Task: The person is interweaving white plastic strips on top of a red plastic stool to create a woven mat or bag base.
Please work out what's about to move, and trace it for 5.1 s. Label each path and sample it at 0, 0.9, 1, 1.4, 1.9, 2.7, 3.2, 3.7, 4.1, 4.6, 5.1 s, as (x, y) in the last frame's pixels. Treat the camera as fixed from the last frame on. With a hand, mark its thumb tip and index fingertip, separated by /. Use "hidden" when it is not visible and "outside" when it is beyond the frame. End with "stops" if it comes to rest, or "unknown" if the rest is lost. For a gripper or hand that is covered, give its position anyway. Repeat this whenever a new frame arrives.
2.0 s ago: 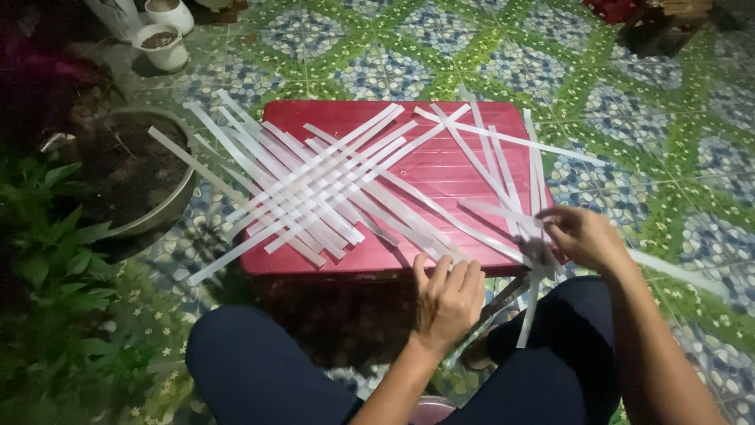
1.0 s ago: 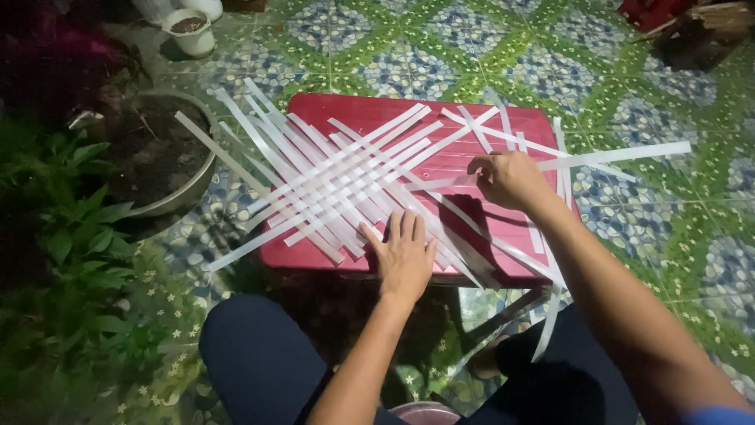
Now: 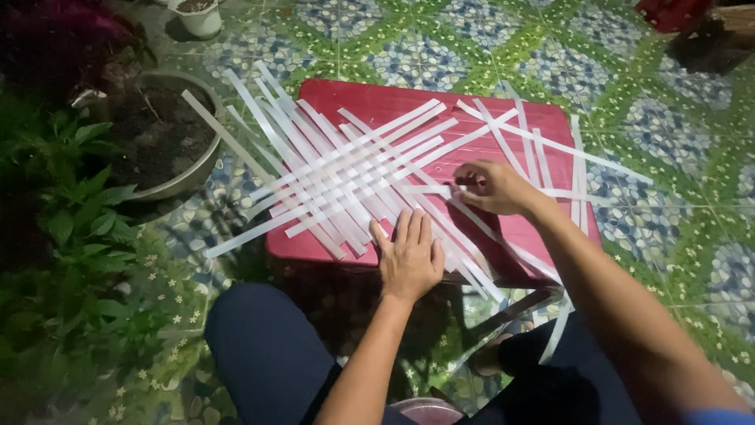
white plastic strip: (510, 191) (510, 190) (504, 188) (494, 188) (493, 190) (485, 199) (485, 199) (485, 199) (489, 203) (507, 243) (508, 231)
left hand: (437, 243)/(427, 216) (431, 244)/(427, 216) (431, 245)/(427, 217) (439, 270)/(443, 241) (449, 268)/(447, 243) (429, 270)/(430, 252) (446, 268)/(426, 264) (411, 239)/(416, 230) (404, 233)/(409, 226) (366, 219)/(373, 207) (384, 192)/(388, 182)
right hand: (458, 199)/(455, 182) (457, 195)/(446, 190) (451, 198)/(440, 192) (438, 198)/(433, 189) (447, 199)/(440, 193) (463, 276)/(456, 261) (457, 257)/(450, 247) (445, 254)/(432, 235) (410, 218)/(405, 209) (413, 216)/(411, 207) (415, 217)/(405, 212)

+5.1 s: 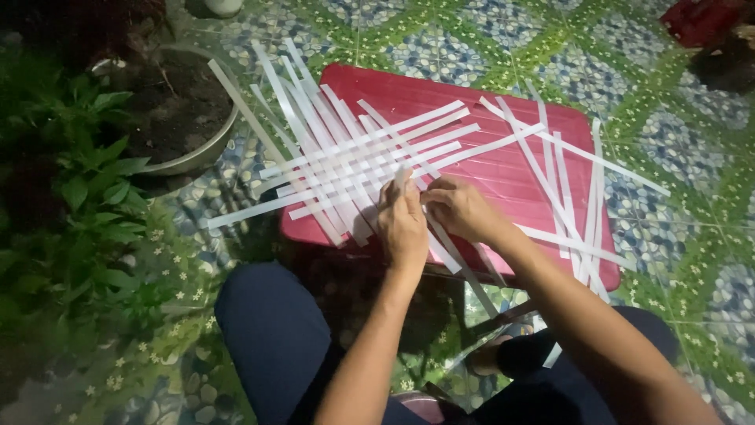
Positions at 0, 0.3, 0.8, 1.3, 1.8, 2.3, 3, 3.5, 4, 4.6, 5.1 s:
white plastic strip: (526, 231) (517, 222) (530, 204) (505, 171) (476, 166) (461, 164) (462, 159) (464, 160) (467, 166) stops
woven mat of white strips: (356, 166) (355, 165) (355, 159) (344, 150) (342, 153) (339, 153) (339, 153) (342, 156) stops
left hand: (407, 181)/(410, 172) (398, 182)/(401, 183) (428, 189)/(427, 180) (409, 200)/(408, 175) (419, 210)/(415, 179) (425, 229)/(421, 197) (389, 239)/(394, 213) (409, 224)/(400, 214) (398, 204)/(390, 207) (365, 190)/(373, 204) (354, 175)/(364, 188)
right hand: (431, 211)/(421, 205) (478, 224)/(467, 198) (508, 208)/(501, 202) (487, 174)/(482, 171) (460, 172)/(452, 165) (446, 168)/(443, 159) (449, 169)/(442, 161) (396, 184)/(377, 177) (393, 191)/(379, 186) stops

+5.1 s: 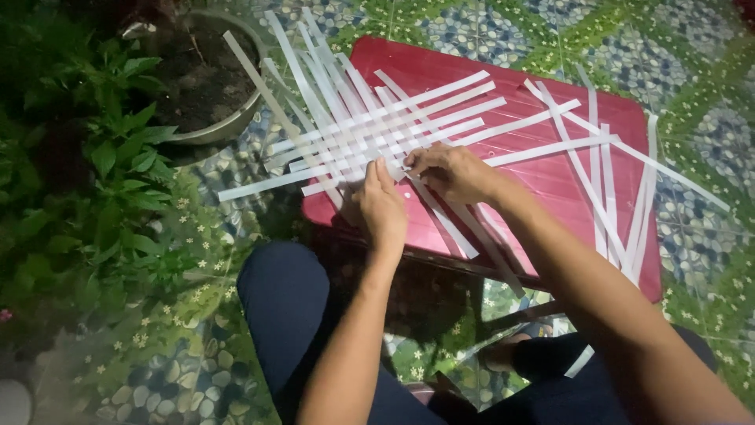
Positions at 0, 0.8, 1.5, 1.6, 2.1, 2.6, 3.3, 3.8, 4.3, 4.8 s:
white plastic strip: (510, 158) (513, 159) (516, 176) (515, 175) (514, 176) (511, 170) (509, 174) (519, 189) (510, 190) (506, 177)
left hand: (382, 160)/(391, 174) (361, 155)/(377, 167) (425, 226)/(386, 180) (423, 226)/(388, 177) (396, 213)/(390, 197) (400, 206)/(382, 189) (398, 222)/(384, 191) stops
right hand: (427, 180)/(413, 173) (428, 183)/(418, 185) (406, 176)/(405, 170) (402, 174)/(401, 167) (408, 181)/(408, 174) (420, 183)/(414, 161) (410, 184)/(407, 158) (438, 178)/(427, 167) (512, 192)/(500, 183) (516, 186)/(506, 177)

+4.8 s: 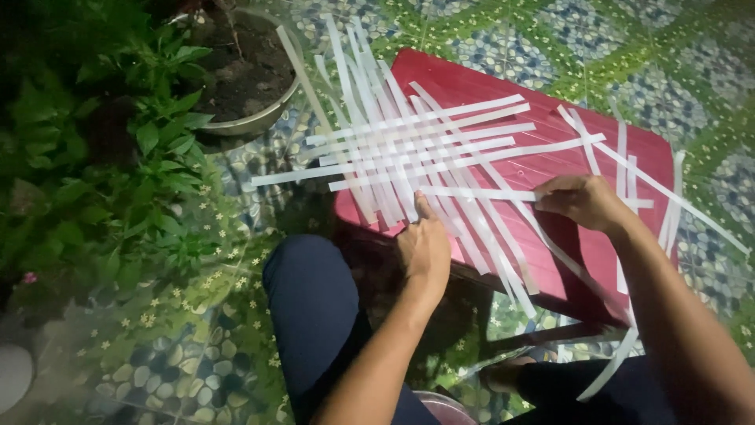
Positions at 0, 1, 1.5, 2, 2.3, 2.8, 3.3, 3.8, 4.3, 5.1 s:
white plastic strip: (534, 196) (520, 181) (511, 181) (501, 181) (506, 184) (501, 187) (498, 186) (501, 187) (512, 214) (520, 231)
left hand: (424, 230)/(414, 195) (432, 237)/(433, 203) (413, 243)/(405, 222) (405, 232)/(388, 202) (407, 234)/(389, 209) (408, 235)/(390, 224) (412, 210)/(392, 211) (408, 236)/(393, 220) (410, 237)/(393, 219) (415, 240)/(395, 220)
right hand: (544, 206)/(534, 196) (512, 190)/(505, 179) (413, 220)/(398, 195) (405, 220)/(401, 194) (405, 195)/(407, 190) (400, 188)/(406, 183) (415, 225)/(390, 194) (408, 200)/(407, 194) (402, 180)/(409, 175) (409, 194)/(409, 191)

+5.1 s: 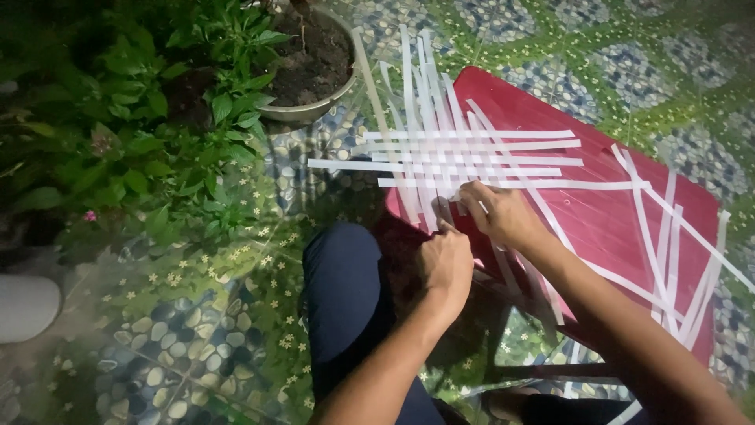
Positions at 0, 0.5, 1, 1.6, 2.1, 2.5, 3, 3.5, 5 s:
white plastic strip: (571, 254) (570, 254) (575, 264) (576, 260) (567, 261) (577, 267) (575, 248) (560, 226) (564, 229)
left hand: (456, 247)/(439, 224) (459, 248)/(437, 224) (462, 246)/(446, 223) (461, 233)/(455, 222) (456, 229)/(458, 231) (453, 229)/(458, 229) (455, 235)/(455, 228) (458, 229)/(457, 239) (457, 234)/(459, 203)
right hand: (464, 201)/(465, 198) (466, 201)/(467, 200) (471, 204)/(466, 208) (470, 204)/(463, 201) (562, 261)/(557, 224) (599, 270)/(586, 257) (597, 257)/(587, 252) (565, 230)/(558, 221) (576, 238)/(569, 229)

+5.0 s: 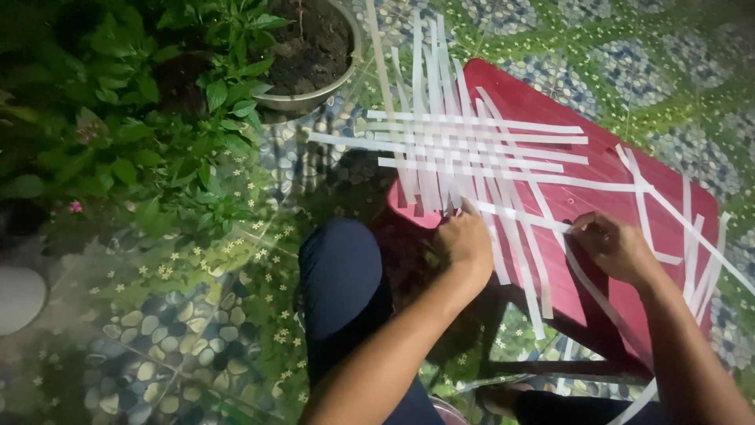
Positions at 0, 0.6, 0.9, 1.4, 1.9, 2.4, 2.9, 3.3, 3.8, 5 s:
white plastic strip: (569, 229) (565, 223) (564, 224) (564, 221) (563, 216) (568, 228) (570, 232) (570, 232) (557, 210) (554, 213)
left hand: (460, 233)/(463, 200) (470, 243)/(466, 209) (462, 253)/(459, 217) (461, 259)/(459, 208) (469, 244)/(443, 213) (472, 236)/(453, 212) (439, 231)/(431, 200) (445, 235)/(444, 203) (450, 239)/(446, 219) (441, 242)/(442, 205)
right hand: (581, 238)/(573, 230) (579, 228)/(573, 224) (577, 227)/(573, 223) (564, 202)/(556, 191) (466, 207)/(462, 190) (462, 201)/(464, 198) (463, 201)/(467, 195) (466, 201)/(468, 196) (461, 194)/(462, 193) (568, 232)/(556, 207)

